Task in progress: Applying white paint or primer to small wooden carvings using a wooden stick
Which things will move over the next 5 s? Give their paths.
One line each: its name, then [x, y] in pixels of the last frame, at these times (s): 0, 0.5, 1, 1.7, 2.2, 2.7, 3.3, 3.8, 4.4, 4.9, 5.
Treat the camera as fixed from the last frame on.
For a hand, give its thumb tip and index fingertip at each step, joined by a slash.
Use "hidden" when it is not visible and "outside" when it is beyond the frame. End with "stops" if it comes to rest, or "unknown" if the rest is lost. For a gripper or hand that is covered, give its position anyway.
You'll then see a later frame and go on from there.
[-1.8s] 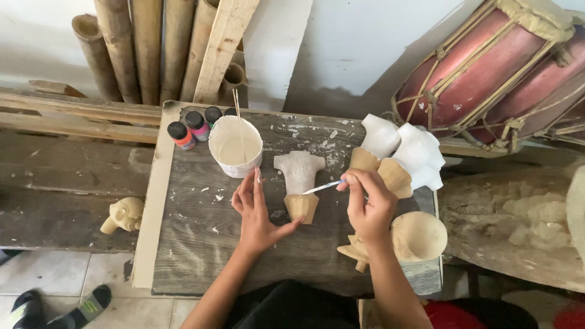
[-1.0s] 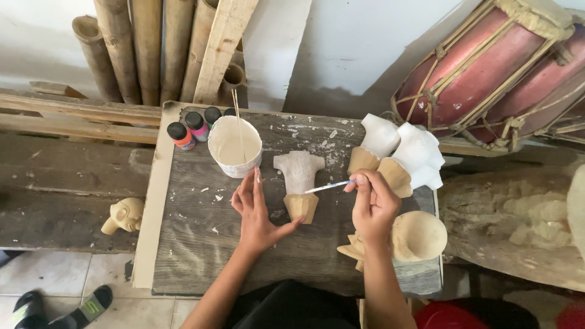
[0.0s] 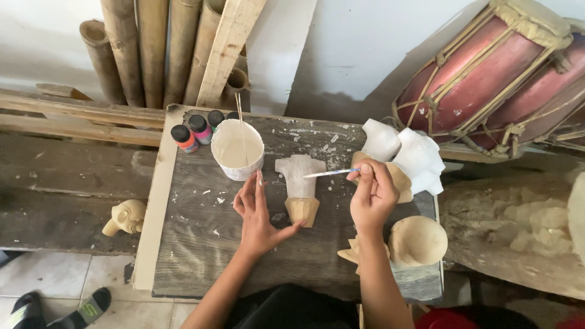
thin white and blue paintbrush: [331, 173] [327, 178] [334, 190] [337, 184] [336, 187] [339, 193] [336, 190] stops
right hand: [370, 164]/[357, 167] [362, 169]/[349, 171] [372, 183]/[359, 186] [378, 177]/[365, 180] [376, 180]/[364, 181] [378, 186]/[366, 188] [374, 184]/[363, 185] [370, 179]/[356, 182] stops

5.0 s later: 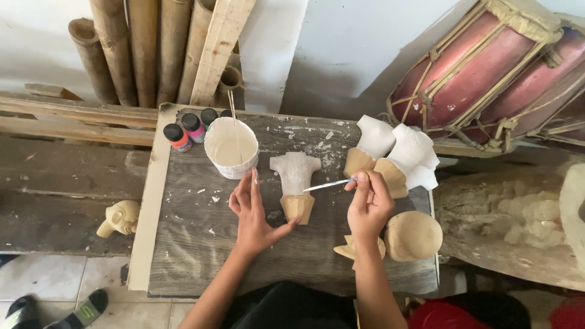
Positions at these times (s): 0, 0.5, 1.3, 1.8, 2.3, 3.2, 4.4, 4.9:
thin white and blue paintbrush: [329, 185] [329, 186] [331, 176] [329, 172] [323, 173] [306, 172] [314, 171] [321, 195]
right hand: [366, 174]/[353, 177] [365, 174]/[353, 178] [370, 165]/[356, 168] [367, 162]/[355, 165] [357, 158]/[346, 161] [330, 153]/[322, 162] [343, 164]/[332, 171] [349, 189]/[339, 195]

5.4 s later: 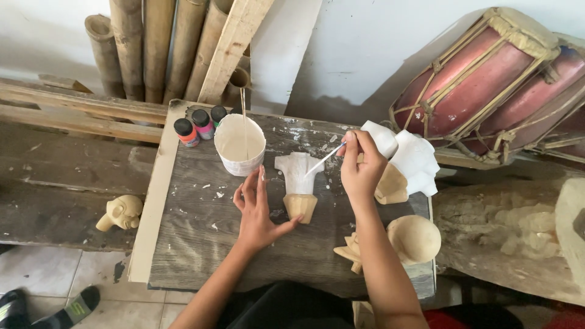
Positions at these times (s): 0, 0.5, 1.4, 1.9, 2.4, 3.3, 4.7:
thin white and blue paintbrush: [325, 158] [326, 153] [333, 166] [338, 167] [337, 165] [336, 183] [338, 175]
right hand: [351, 131]/[342, 142] [353, 139]/[343, 145] [367, 152]/[355, 156] [364, 165]/[355, 166] [363, 166]/[353, 166] [361, 184]/[350, 187] [360, 178]/[350, 179]

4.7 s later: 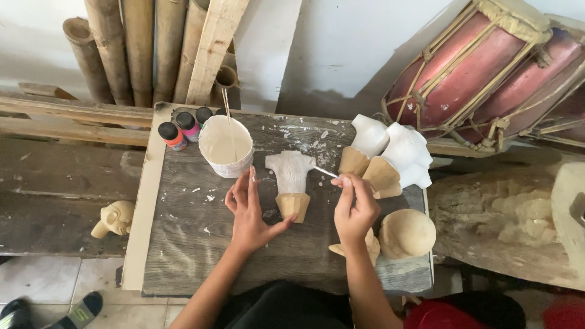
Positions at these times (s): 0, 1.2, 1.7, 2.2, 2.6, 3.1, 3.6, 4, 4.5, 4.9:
thin white and blue paintbrush: [328, 174] [316, 189] [246, 144] [225, 139] [231, 141] [263, 135] [276, 134] [279, 134] [300, 141] [326, 164]
right hand: [350, 176]/[340, 177] [336, 187]/[325, 191] [260, 136]/[256, 136] [214, 144]/[219, 148] [233, 130]/[233, 138] [292, 115]/[285, 123] [311, 115]/[302, 121] [314, 115]/[304, 122] [341, 124]/[332, 129] [366, 155]/[358, 157]

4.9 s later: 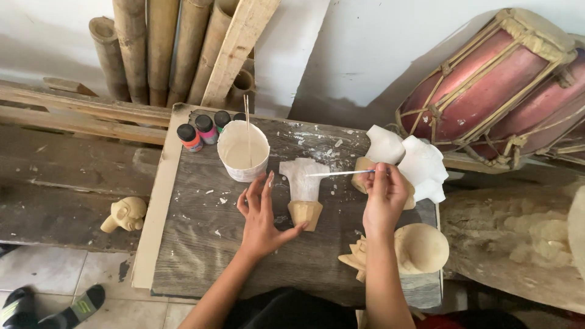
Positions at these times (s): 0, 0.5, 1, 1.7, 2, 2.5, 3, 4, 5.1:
thin white and blue paintbrush: [340, 173] [337, 168] [331, 177] [327, 179] [324, 171] [322, 170] [325, 183] [322, 175] [324, 182]
right hand: [382, 166]/[373, 168] [375, 160]/[365, 163] [361, 177]/[351, 179] [353, 182]/[344, 185] [343, 171]/[336, 173] [344, 173]/[336, 175] [346, 186]/[336, 190] [342, 181]/[334, 184] [342, 186]/[334, 189]

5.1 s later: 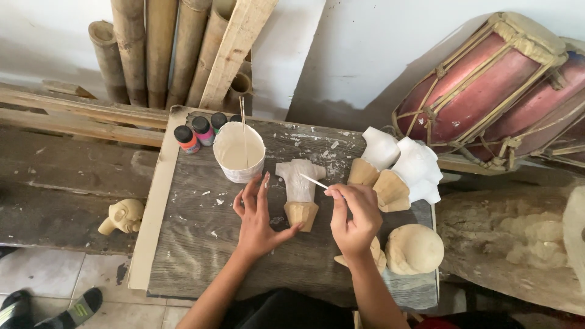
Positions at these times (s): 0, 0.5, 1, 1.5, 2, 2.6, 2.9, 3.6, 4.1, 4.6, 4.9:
thin white and blue paintbrush: [317, 183] [311, 185] [313, 177] [313, 182] [317, 190] [313, 171] [315, 185] [315, 182] [311, 172] [309, 179] [305, 178]
right hand: [335, 186]/[327, 189] [326, 190]/[321, 192] [324, 179]/[319, 181] [329, 187]/[322, 190] [335, 197]/[328, 200] [326, 171]/[322, 174] [332, 188]/[325, 193] [328, 187]/[322, 190] [322, 173]/[317, 176] [324, 181]/[319, 185] [317, 179]/[312, 183]

